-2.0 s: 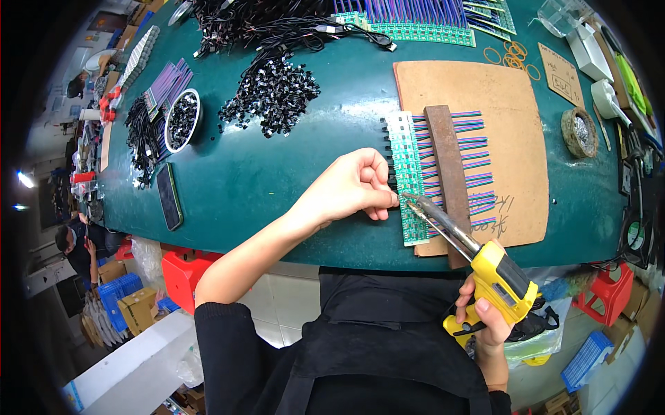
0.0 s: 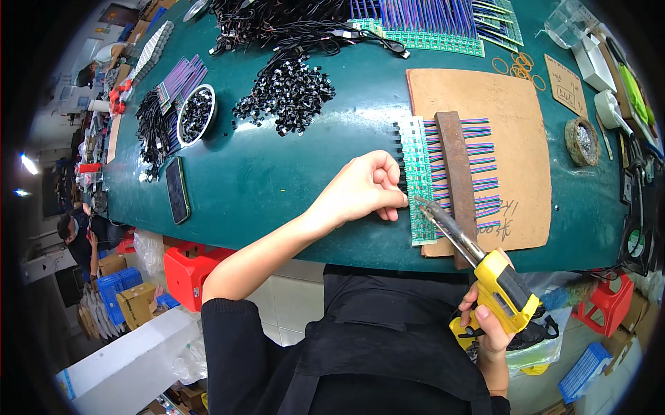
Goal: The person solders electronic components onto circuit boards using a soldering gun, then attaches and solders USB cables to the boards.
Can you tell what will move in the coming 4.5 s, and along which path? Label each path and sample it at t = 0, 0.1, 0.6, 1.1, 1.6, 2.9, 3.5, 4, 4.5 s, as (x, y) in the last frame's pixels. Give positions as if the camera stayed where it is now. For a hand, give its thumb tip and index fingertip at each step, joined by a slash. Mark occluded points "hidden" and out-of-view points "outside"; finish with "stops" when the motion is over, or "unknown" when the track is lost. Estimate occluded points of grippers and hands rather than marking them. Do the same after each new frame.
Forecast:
yellow soldering gun: (496, 282) (492, 282) (517, 281) (514, 282) (497, 288) (492, 292) (511, 285) (507, 289) (493, 293)
small black electronic component: hidden hidden hidden hidden hidden hidden hidden (385, 185) (406, 216)
right hand: (480, 308)/(496, 254) (477, 308)/(494, 255) (502, 307)/(519, 252) (500, 306)/(507, 263) (483, 314)/(496, 258) (476, 318)/(494, 264) (498, 311)/(499, 269) (493, 315)/(506, 258) (478, 320)/(493, 265)

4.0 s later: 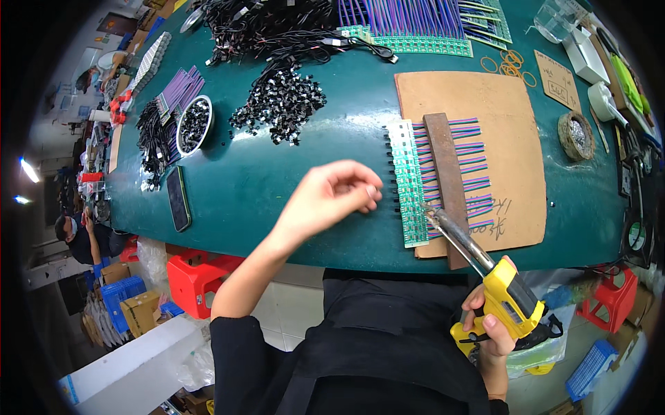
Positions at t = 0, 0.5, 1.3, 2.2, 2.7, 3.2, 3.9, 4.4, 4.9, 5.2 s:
yellow soldering gun: (503, 288) (489, 293) (487, 299) (505, 289) (489, 297) (491, 302) (487, 305) (494, 305) (509, 300) (504, 298)
small black electronic component: (377, 190) (399, 219) (400, 219) (399, 220) (399, 220) hidden hidden hidden hidden hidden
left hand: (371, 188)/(375, 183) (396, 219)/(389, 199) (397, 219)/(389, 198) (296, 140)/(294, 134) (315, 143)/(313, 140) (396, 228)/(388, 208) (396, 228)/(388, 209) (395, 225)/(387, 209) (305, 153)/(301, 146) (294, 138)/(285, 138)
right hand: (488, 315)/(501, 258) (474, 320)/(489, 265) (473, 324)/(486, 271) (489, 317)/(503, 259) (475, 324)/(487, 270) (477, 330)/(488, 274) (472, 329)/(484, 276) (475, 330)/(492, 275) (495, 324)/(512, 266) (489, 325)/(508, 265)

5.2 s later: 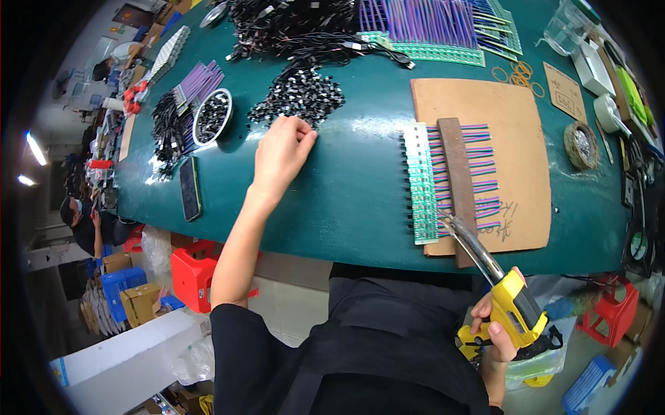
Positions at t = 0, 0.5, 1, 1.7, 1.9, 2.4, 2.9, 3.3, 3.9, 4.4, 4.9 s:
yellow soldering gun: (509, 299) (503, 308) (495, 306) (494, 309) (492, 312) (583, 253) (623, 200) (636, 197) (515, 137) (513, 161) (549, 164)
bundled black USB cable: (391, 53) (391, 53) (391, 53) (391, 53) (391, 53) (391, 53) (391, 53) (383, 66) (468, 160) (435, 146) (412, 137)
left hand: (313, 135)/(305, 134) (402, 226)/(402, 225) (409, 231)/(401, 213) (411, 230)/(402, 211) (410, 232)/(401, 213) (406, 230)/(396, 212) (385, 113)/(383, 108) (376, 45)/(368, 40) (422, 191)/(432, 188) (470, 182)/(465, 182) (414, 128)/(412, 126)
right hand: (494, 323)/(513, 268) (490, 333)/(504, 277) (481, 333)/(495, 281) (480, 334)/(493, 282) (478, 335)/(491, 285) (566, 262)/(595, 230) (621, 222)/(638, 176) (632, 213)/(628, 173) (494, 161)/(528, 102) (483, 179)/(522, 117) (528, 184)/(533, 144)

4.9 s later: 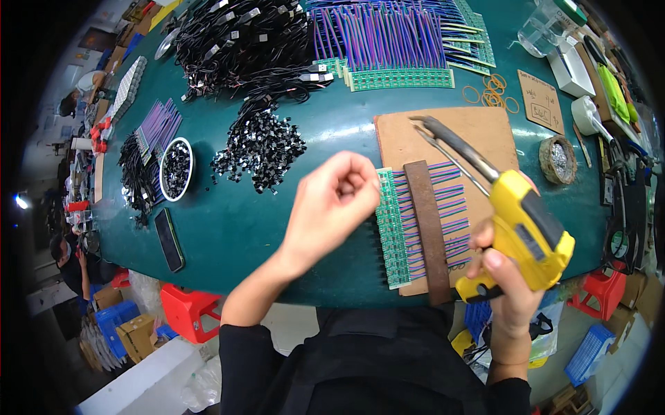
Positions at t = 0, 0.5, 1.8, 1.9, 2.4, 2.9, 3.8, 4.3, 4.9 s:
yellow soldering gun: (517, 220) (475, 250) (465, 262) (463, 262) (458, 259) (474, 263) (466, 266) (454, 266) (460, 267)
bundled black USB cable: (374, 190) (356, 178) (360, 180) (355, 178) (357, 178) (362, 179) (304, 208) (349, 181) (353, 186)
left hand: (374, 183)/(372, 180) (368, 175)/(364, 175) (372, 176)/(364, 174) (370, 176)/(363, 174) (369, 174)/(363, 173) (376, 177)/(369, 173) (373, 176)/(377, 168) (357, 185)/(373, 180) (358, 187)/(374, 181)
right hand: (492, 249)/(502, 191) (456, 272)/(472, 223) (443, 286)/(461, 238) (436, 283)/(462, 232) (431, 282)/(458, 229) (448, 283)/(476, 232) (445, 288)/(470, 237) (433, 291)/(456, 240) (436, 290)/(462, 239)

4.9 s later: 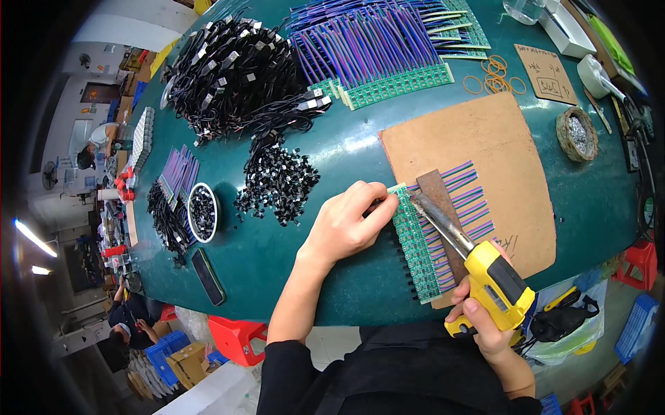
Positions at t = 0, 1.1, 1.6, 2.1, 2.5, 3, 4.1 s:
yellow soldering gun: (489, 275) (526, 281) (502, 272) (487, 285) (502, 283) (489, 278) (509, 278)
bundled black USB cable: (371, 209) (324, 237) stops
bundled black USB cable: hidden (220, 92) (408, 293) (385, 284) (370, 231) (321, 229) (322, 227)
left hand: (378, 206)/(392, 199) (212, 90)/(211, 82) (443, 293)/(441, 288) (447, 310)/(444, 307) (386, 222)/(382, 218) (391, 206)/(387, 203) (393, 206)/(387, 204)
right hand: (466, 302)/(490, 244) (507, 305)/(519, 255) (470, 305)/(500, 236) (459, 312)/(489, 248) (477, 310)/(503, 246) (468, 304)/(487, 247) (485, 301)/(507, 242)

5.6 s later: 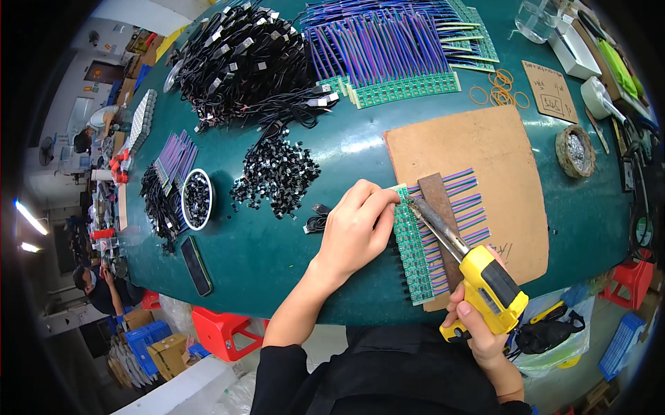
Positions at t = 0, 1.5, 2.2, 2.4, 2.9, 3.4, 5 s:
yellow soldering gun: (482, 280) (486, 281) (477, 281) (537, 281) (599, 245) (562, 272) (502, 287)
bundled black USB cable: hidden hidden hidden hidden hidden (256, 149) (372, 231)
left hand: (387, 204)/(393, 198) (387, 205)/(389, 198) (386, 211)/(394, 202) (386, 210)/(394, 202) (386, 208)/(392, 202) (246, 157)/(244, 152) (397, 220)/(389, 219)
right hand: (460, 305)/(483, 250) (463, 306)/(488, 250) (455, 306)/(478, 251) (512, 301)/(534, 254) (579, 261)/(602, 225) (546, 297)/(544, 257) (475, 312)/(504, 248)

